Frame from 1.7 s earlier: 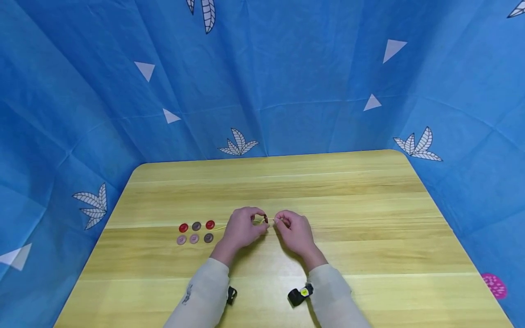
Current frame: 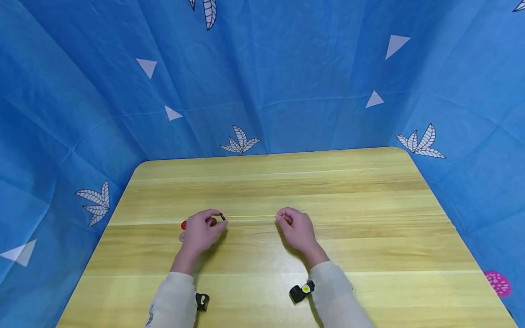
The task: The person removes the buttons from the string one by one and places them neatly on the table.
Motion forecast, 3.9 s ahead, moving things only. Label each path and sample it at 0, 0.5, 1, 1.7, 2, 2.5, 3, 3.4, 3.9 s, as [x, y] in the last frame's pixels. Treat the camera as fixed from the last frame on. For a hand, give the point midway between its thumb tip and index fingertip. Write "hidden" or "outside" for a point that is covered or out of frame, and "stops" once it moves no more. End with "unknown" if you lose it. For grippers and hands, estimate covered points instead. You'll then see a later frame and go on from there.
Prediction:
dark red button: [223, 217] [204, 218] [190, 222] [179, 225] [193, 232] [202, 242] [207, 246] stops
yellow string: [250, 216] [242, 217] [237, 218] [265, 222] [269, 224] stops
left hand: [227, 218] [210, 219] [198, 223] [187, 227] [200, 234] [207, 244] [210, 247] [211, 248] [210, 241]

